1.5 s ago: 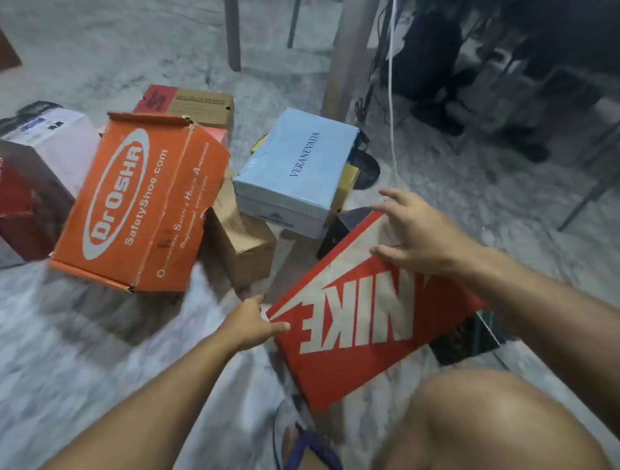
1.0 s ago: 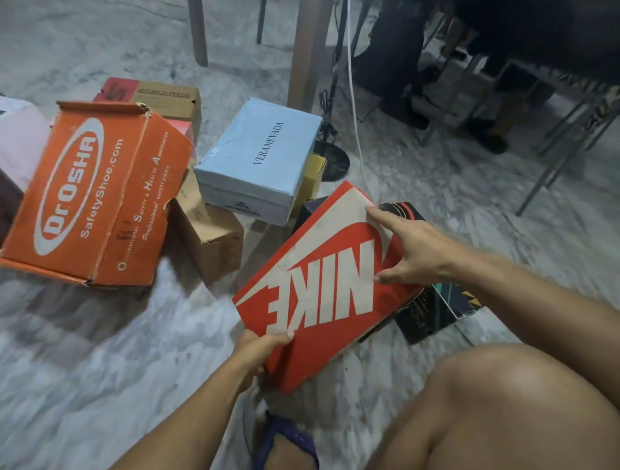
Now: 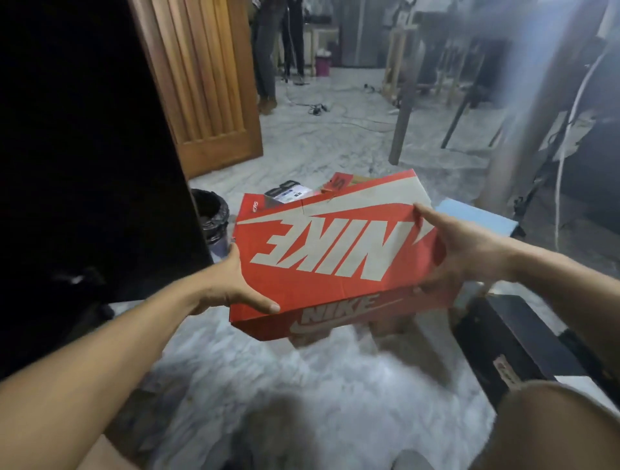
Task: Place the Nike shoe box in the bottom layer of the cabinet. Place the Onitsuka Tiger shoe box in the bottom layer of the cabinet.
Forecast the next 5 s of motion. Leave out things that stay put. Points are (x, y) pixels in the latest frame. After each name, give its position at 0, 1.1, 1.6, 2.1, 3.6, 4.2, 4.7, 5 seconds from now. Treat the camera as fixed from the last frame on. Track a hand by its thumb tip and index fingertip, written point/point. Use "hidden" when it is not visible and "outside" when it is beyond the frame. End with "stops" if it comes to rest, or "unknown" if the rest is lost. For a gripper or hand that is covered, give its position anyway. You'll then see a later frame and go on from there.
red Nike shoe box: (334, 257) (42, 327) outside outside outside stops
black Onitsuka Tiger shoe box: (513, 351) (513, 351) (513, 351) (513, 351) (513, 351) (513, 351) (513, 351) (553, 377)
left hand: (283, 311)/(263, 236) (15, 400)/(5, 359) unknown
right hand: (416, 288)/(413, 203) (136, 305)/(138, 270) (95, 335)/(82, 304) (44, 318)/(41, 315) (114, 286)/(111, 273) (355, 266)/(363, 250) (569, 359)/(586, 351) (573, 417)/(601, 385)

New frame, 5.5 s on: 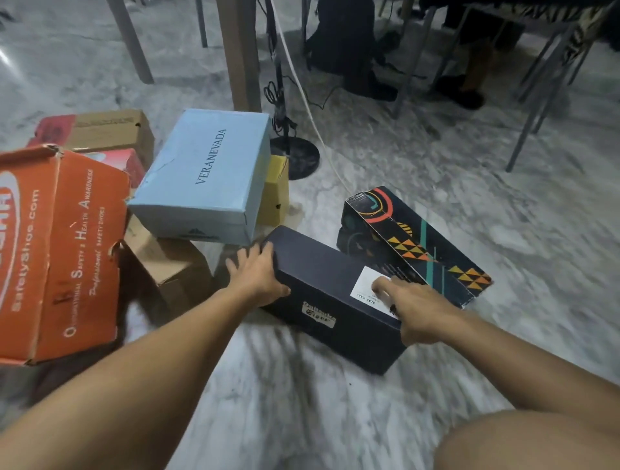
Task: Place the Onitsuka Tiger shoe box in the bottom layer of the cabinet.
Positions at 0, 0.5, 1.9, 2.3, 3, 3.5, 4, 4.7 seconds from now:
black Onitsuka Tiger shoe box: (331, 298) (303, 329) (230, 340) outside hidden hidden hidden hidden
left hand: (289, 287)/(268, 238) (241, 317)/(218, 277) (137, 384)/(121, 336) outside unknown
right hand: (407, 332)/(380, 294) (385, 307)/(364, 279) (293, 372)/(316, 295) (112, 376)/(153, 279) outside unknown

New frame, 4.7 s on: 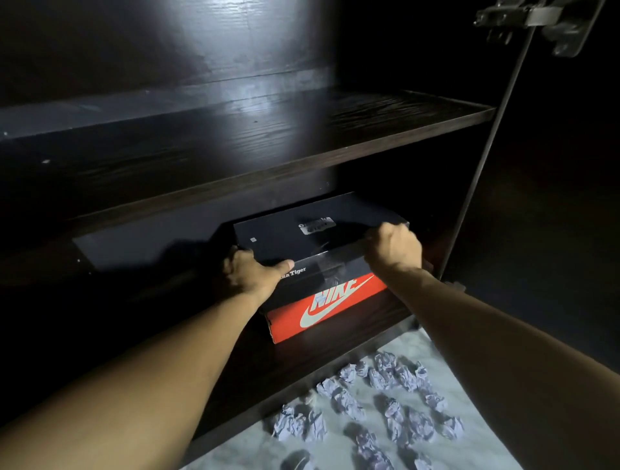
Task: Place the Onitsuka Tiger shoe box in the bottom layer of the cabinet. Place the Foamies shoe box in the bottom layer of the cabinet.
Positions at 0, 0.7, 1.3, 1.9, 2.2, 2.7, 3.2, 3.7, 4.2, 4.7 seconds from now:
black Onitsuka Tiger shoe box: (318, 247) (324, 239) (328, 266) stops
left hand: (290, 259)/(250, 252) (316, 273)/(297, 234) outside unknown
right hand: (371, 236)/(376, 234) (383, 260)/(379, 237) unknown

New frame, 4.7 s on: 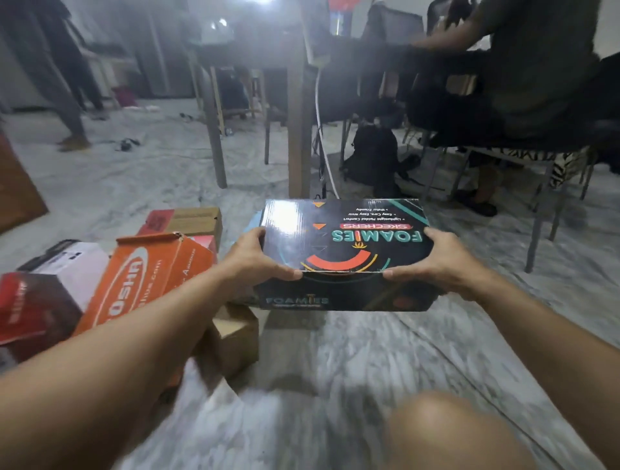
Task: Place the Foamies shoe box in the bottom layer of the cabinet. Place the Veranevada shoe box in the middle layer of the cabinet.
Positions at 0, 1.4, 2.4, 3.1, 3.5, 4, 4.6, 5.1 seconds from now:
right hand: (384, 277)/(404, 241) outside unknown

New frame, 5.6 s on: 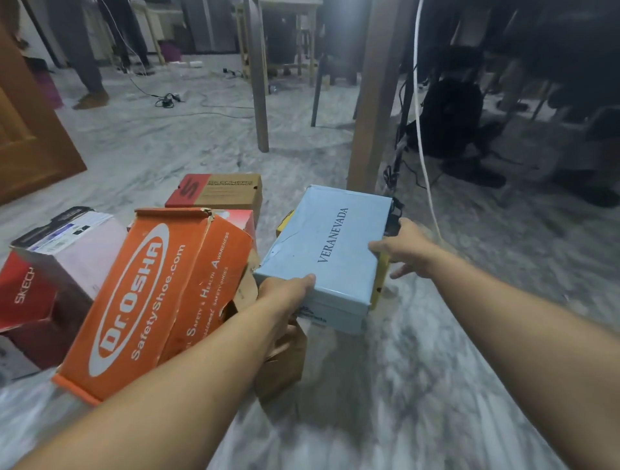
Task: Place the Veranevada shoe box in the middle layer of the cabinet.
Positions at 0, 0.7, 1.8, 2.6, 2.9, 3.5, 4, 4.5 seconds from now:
left hand: (315, 274)/(293, 284) (293, 285)/(271, 274) outside unknown
right hand: (370, 248)/(393, 231) (375, 245)/(395, 226) (192, 283)/(260, 244) unknown

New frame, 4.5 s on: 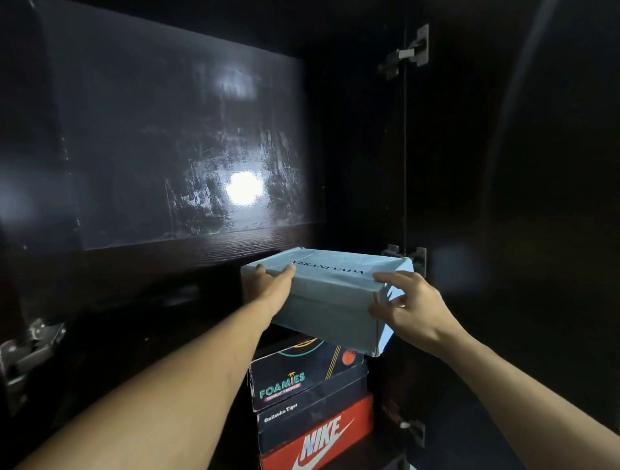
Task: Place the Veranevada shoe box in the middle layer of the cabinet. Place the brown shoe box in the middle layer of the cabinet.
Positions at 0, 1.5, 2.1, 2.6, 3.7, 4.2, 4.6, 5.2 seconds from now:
light blue Veranevada shoe box: (329, 295) (337, 274) (338, 279) hidden hidden hidden hidden hidden
left hand: (292, 264)/(263, 264) (334, 265)/(304, 255) (480, 334)/(452, 325) outside unknown
right hand: (369, 306)/(373, 273) (374, 290)/(362, 249) (534, 361)/(527, 341) unknown

